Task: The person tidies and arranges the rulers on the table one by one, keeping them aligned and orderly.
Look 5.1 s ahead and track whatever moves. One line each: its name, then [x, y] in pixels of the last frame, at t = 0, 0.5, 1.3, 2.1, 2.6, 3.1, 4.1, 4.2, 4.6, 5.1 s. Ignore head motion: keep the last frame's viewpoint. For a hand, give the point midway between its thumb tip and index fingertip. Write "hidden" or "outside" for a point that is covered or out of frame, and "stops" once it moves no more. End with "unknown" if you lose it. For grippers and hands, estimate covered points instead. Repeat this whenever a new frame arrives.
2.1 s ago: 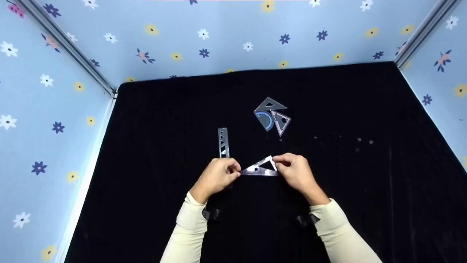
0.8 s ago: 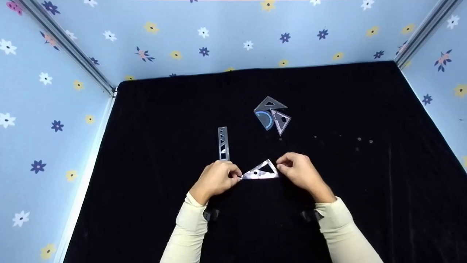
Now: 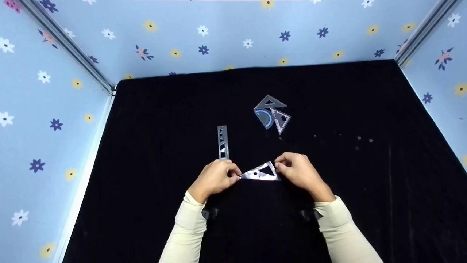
left hand: [234, 173] [235, 171] [233, 163] [234, 160] [233, 159] [234, 158] [232, 156] [234, 155] [246, 150] [256, 139]
right hand: [270, 161] [271, 160] [270, 159] [272, 158] [271, 158] [273, 157] [273, 156] [275, 154] [281, 142] [278, 132]

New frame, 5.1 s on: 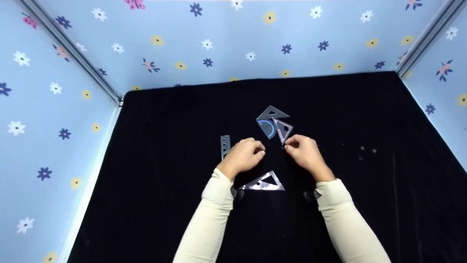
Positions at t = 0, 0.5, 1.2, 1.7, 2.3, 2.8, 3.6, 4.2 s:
left hand: [259, 148] [265, 140] [269, 126] [268, 122] stops

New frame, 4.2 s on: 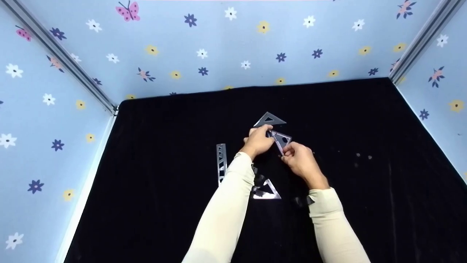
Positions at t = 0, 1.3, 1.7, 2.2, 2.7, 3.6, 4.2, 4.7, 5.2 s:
pink-edged set square: [282, 140] [282, 139] [283, 138] [283, 138] [281, 135] [291, 145] [293, 152] [294, 157] [298, 163]
left hand: [267, 129] [266, 129] [265, 128] [266, 128] [263, 128] [270, 145] [271, 153] [269, 160] [274, 164]
right hand: [278, 152] [281, 150] [283, 147] [283, 146] [285, 143] [300, 151] [304, 159] [305, 164] [311, 167]

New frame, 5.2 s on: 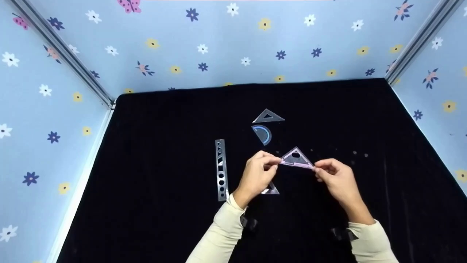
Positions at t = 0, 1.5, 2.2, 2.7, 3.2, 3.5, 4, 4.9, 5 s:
pink-edged set square: [296, 159] [301, 170] [302, 175] [303, 177] [303, 178] [304, 179] [303, 179] [301, 183] [301, 183]
left hand: [273, 160] [279, 170] [281, 177] [282, 178] [283, 178] [281, 182] stops
right hand: [309, 163] [314, 169] [315, 176] [315, 178] [315, 179] [315, 180] stops

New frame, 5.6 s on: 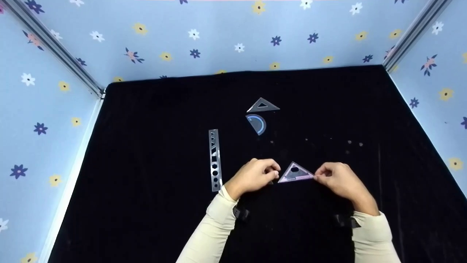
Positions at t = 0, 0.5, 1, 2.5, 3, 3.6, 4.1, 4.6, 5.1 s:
left hand: [274, 169] [274, 170] [274, 170] [264, 157] [248, 148] [247, 149] [250, 152] [250, 142] [245, 126]
right hand: [310, 174] [310, 175] [310, 175] [310, 168] [310, 169] [309, 168] [305, 164] [292, 151] [285, 130]

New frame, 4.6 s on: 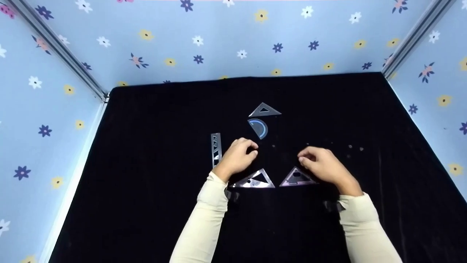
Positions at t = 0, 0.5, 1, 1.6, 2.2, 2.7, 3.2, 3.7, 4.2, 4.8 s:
left hand: [252, 146] [247, 130] [245, 118] [245, 116] [246, 115] [248, 116] [247, 116] [246, 116] [246, 118] [248, 120]
right hand: [294, 155] [287, 135] [280, 122] [278, 116] [276, 114] [276, 114] [277, 115] stops

